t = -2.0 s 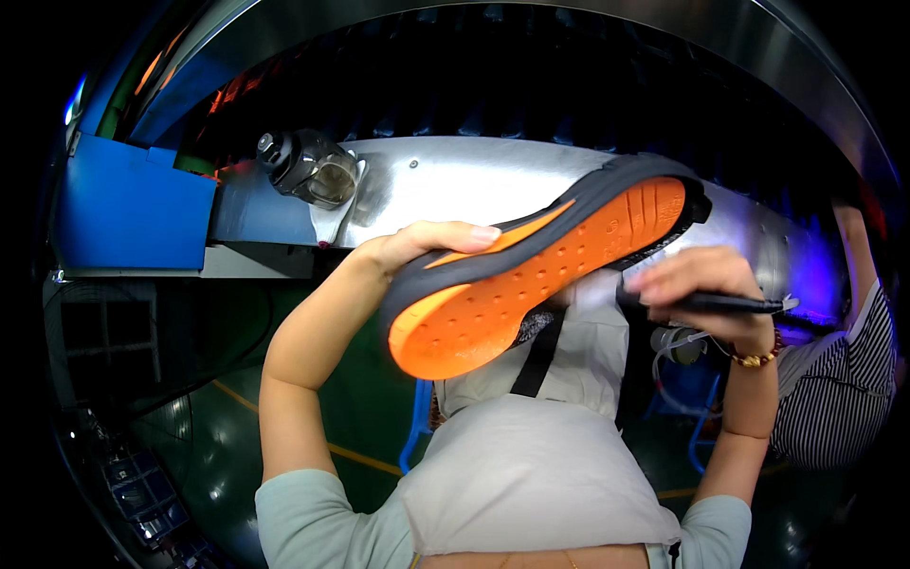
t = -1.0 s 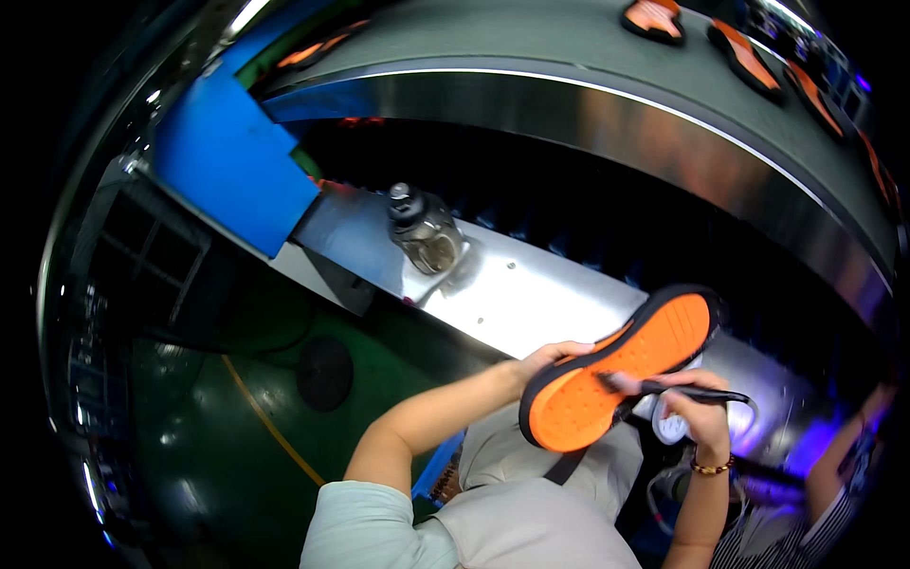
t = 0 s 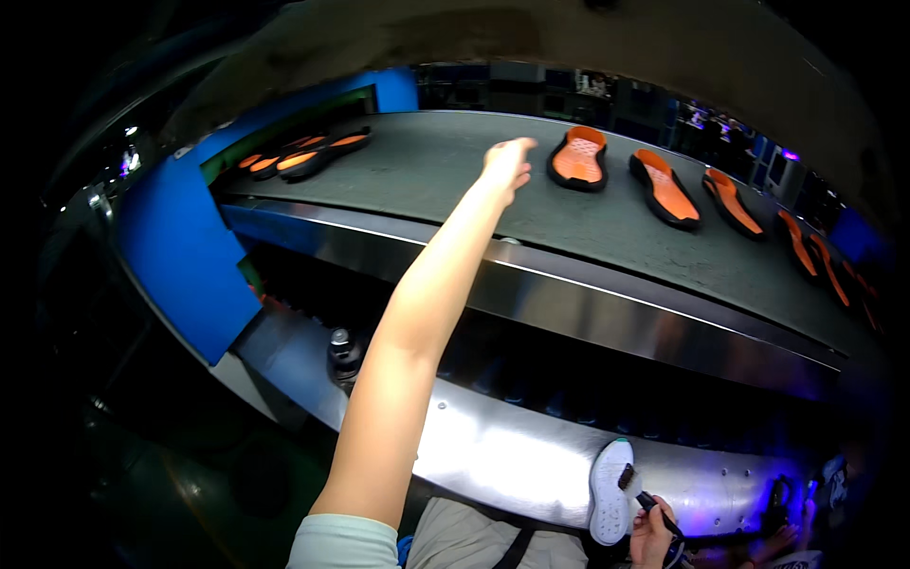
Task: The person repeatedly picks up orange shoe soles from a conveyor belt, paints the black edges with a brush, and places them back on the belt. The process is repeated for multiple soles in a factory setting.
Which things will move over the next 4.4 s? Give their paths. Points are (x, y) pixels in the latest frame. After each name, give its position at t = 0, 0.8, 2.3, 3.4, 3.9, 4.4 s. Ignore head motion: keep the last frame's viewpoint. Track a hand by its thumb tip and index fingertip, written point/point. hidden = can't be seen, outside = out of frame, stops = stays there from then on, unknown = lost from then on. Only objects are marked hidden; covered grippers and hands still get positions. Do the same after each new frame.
orange shoe sole with black rim: (579, 156) (594, 269) (494, 450) (561, 489) (546, 466) (557, 487)
black-handled brush with tube: (650, 505) (648, 494) (618, 510) (612, 448) (579, 510) (601, 502)
left hand: (528, 138)/(510, 141) (516, 248)/(512, 220) (450, 441)/(483, 431) (517, 454)/(573, 459) (502, 438)/(555, 439) (502, 444)/(563, 442)
right hand: (658, 507)/(659, 497) (641, 498)/(648, 488) (615, 523)/(607, 531) (606, 448)/(605, 436) (565, 502)/(566, 492) (582, 508)/(577, 495)

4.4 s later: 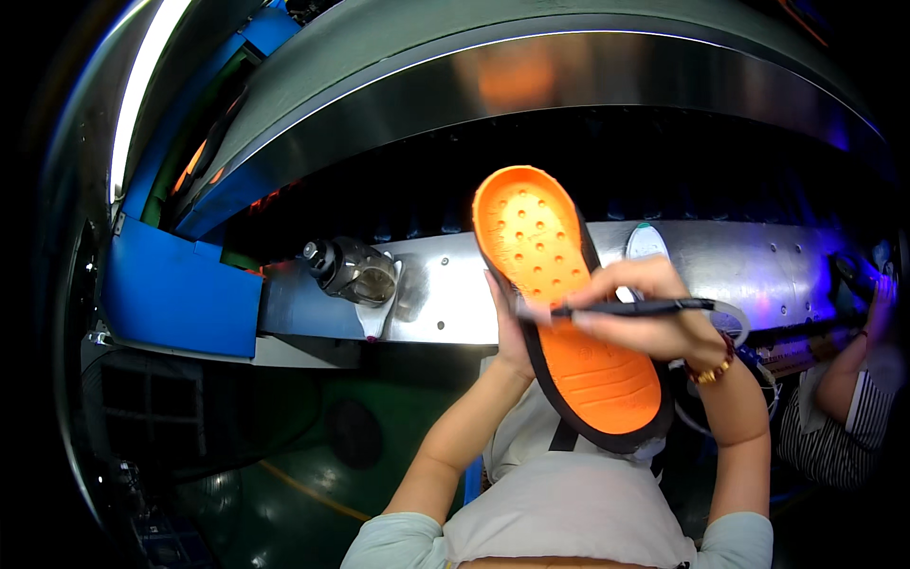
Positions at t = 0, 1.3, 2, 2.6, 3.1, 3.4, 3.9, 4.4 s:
orange shoe sole with black rim: (567, 303) (498, 227) (508, 193) (550, 204) (575, 212) (603, 288) (600, 338) (527, 313)
black-handled brush with tube: (611, 309) (668, 350) (598, 391) (620, 365) (606, 421) (636, 400) (650, 382) (667, 385)
left hand: (485, 273)/(556, 246) (381, 193)/(461, 151) (417, 293)/(471, 234) (444, 307)/(502, 251) (453, 269)/(516, 235) (522, 272)/(566, 276) (538, 309)/(566, 325) (481, 279)/(528, 278)
right hand: (588, 324)/(577, 307) (657, 372)/(650, 351) (605, 394)/(606, 374) (606, 382)/(602, 363) (587, 434)/(576, 422) (620, 411)/(609, 400) (649, 391)/(635, 387) (664, 404)/(661, 380)

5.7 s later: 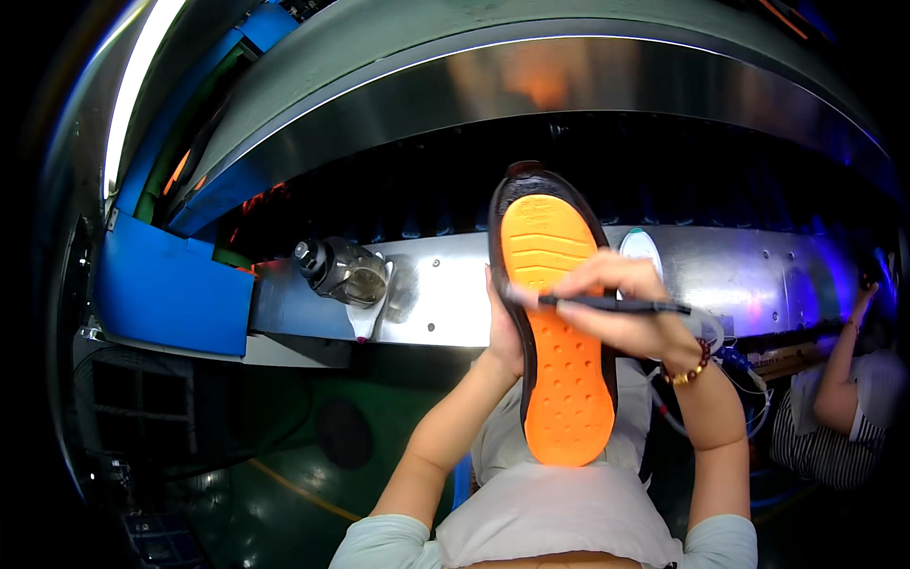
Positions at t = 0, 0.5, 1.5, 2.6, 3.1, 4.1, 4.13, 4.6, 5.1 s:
orange shoe sole with black rim: (556, 316) (527, 290) (472, 241) (592, 349) (574, 342) (332, 69) (304, 56) (243, 90) (243, 90)
black-handled brush with tube: (597, 302) (611, 316) (626, 345) (643, 392) (683, 348) (702, 280) (703, 279) hidden hidden
left hand: (479, 269)/(557, 251) (440, 262)/(512, 226) (381, 268)/(455, 195) (564, 321)/(579, 340) (516, 326)/(539, 343) (250, 146)/(281, 105) (236, 124)/(265, 83) outside outside
right hand: (575, 314)/(566, 295) (597, 338)/(589, 324) (634, 358)/(625, 337) (643, 406)/(628, 399) (677, 372)/(667, 360) (717, 288)/(706, 270) (715, 291)/(702, 273) (674, 271)/(666, 259) (673, 280)/(664, 269)

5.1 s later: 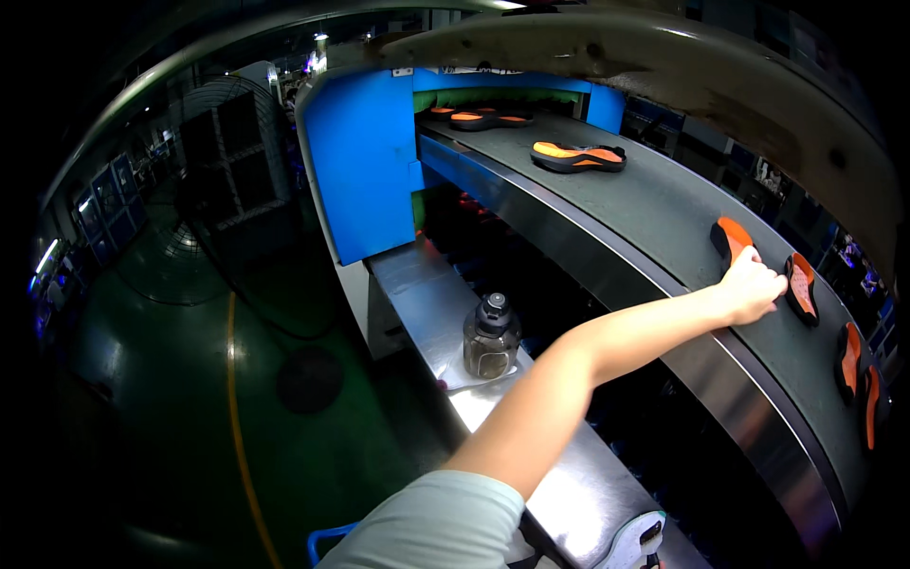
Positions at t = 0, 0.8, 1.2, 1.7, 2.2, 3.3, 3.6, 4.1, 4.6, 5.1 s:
orange shoe sole with black rim: (735, 250) (513, 303) (450, 268) (569, 504) (602, 539) (609, 524) (615, 496) (619, 476) (662, 467) (673, 473)
black-handled brush with tube: hidden outside outside outside (652, 536) (653, 550) (649, 560) outside outside outside
left hand: (772, 305)/(772, 293) (448, 370)/(502, 352) (430, 354)/(419, 336) (563, 451)/(594, 453) (598, 476)/(633, 502) (599, 464)/(632, 472) (586, 440)/(644, 442) (583, 419)/(666, 431) (613, 426)/(677, 439) (598, 448)/(644, 456)
right hand: (651, 552)/(653, 542) outside outside/(639, 565) outside (649, 537)/(655, 528) (630, 554)/(638, 543) (625, 565)/(635, 553) outside outside outside

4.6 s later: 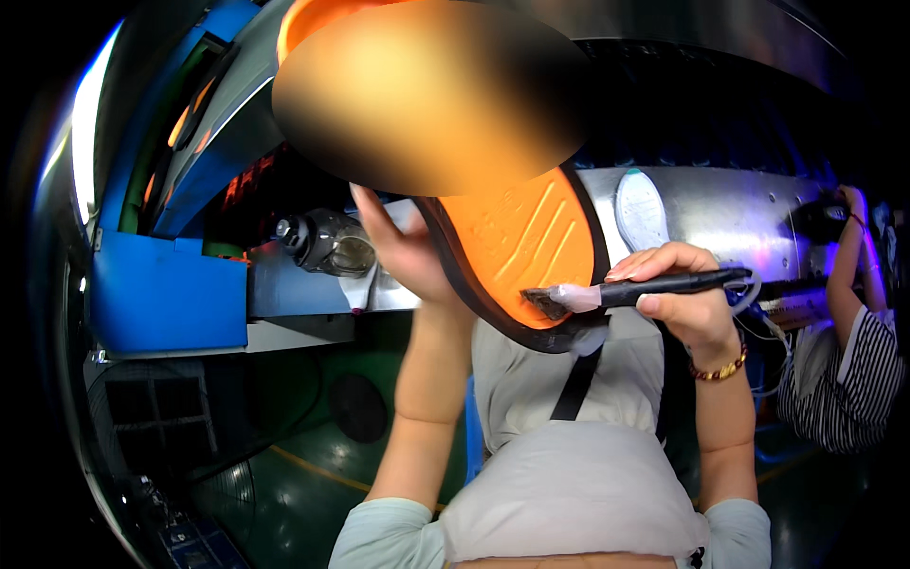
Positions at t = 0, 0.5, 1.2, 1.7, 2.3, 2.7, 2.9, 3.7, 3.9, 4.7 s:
orange shoe sole with black rim: (469, 178) (513, 159) (526, 144) (583, 172) (605, 275) (576, 284) (527, 274) (521, 258) (561, 275) (479, 224)
black-handled brush with tube: (633, 290) (596, 353) (614, 320) (630, 320) (663, 305) (665, 324) (675, 348) (600, 340) (621, 236) (642, 342)
left hand: (343, 235)/(432, 141) (406, 244)/(461, 186) (400, 209)/(456, 158) (456, 200)/(521, 179) (512, 258)/(540, 267) (454, 247)/(504, 255) (417, 226)/(490, 222) (452, 229)/(527, 201) (474, 238)/(554, 209) (388, 230)/(481, 154)
right hand: (640, 305)/(635, 281) (594, 349)/(592, 328) (603, 340)/(594, 320) (609, 369)/(600, 346) (648, 330)/(634, 318) (654, 341)/(644, 329) (660, 364)/(648, 344) (580, 333)/(574, 324) (604, 255)/(595, 235) (618, 354)/(606, 338)

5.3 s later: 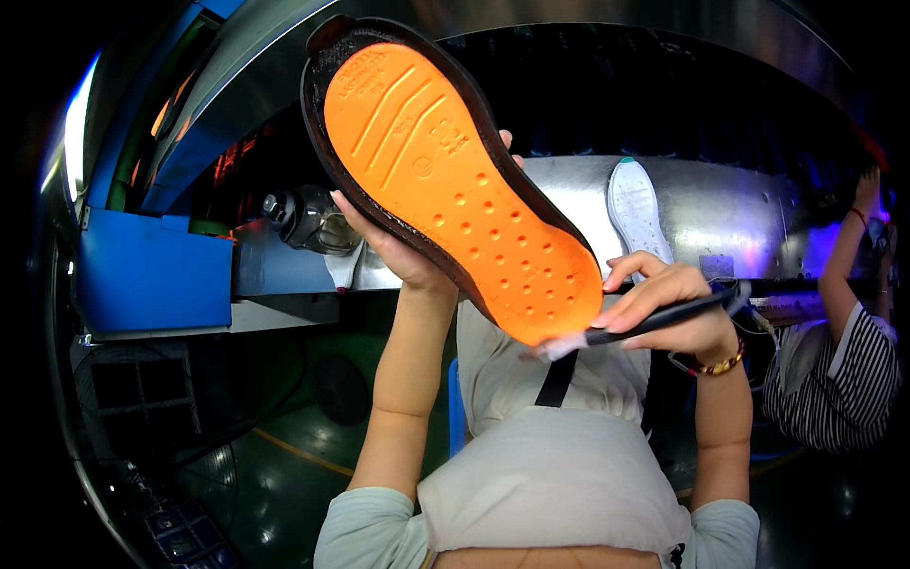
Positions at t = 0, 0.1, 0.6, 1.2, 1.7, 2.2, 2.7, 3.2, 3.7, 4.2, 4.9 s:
orange shoe sole with black rim: (455, 188) (458, 179) (573, 176) (577, 299) (548, 306) (556, 267) (525, 242) (507, 228) (524, 230) (467, 202) (193, 48)
black-handled brush with tube: (637, 324) (631, 292) (628, 302) (658, 323) (675, 327) (629, 298) (635, 279) (681, 249) (638, 261) (681, 291) (679, 259)
left hand: (339, 191)/(445, 105) (339, 183)/(449, 98) (443, 239)/(499, 205) (528, 261)/(549, 287) (477, 260)/(501, 278) (456, 247)/(494, 251) (464, 249)/(504, 240) (446, 237)/(512, 223) (454, 235)/(528, 221) (368, 237)/(437, 213) outside
right hand: (620, 343)/(609, 320) (636, 322)/(628, 299) (616, 338)/(607, 316) (643, 350)/(624, 345) (666, 343)/(658, 330) (631, 308)/(618, 281) (641, 281)/(635, 261) (667, 269)/(653, 241) (635, 254)/(589, 221) (695, 280)/(701, 224) (671, 256)/(699, 217)

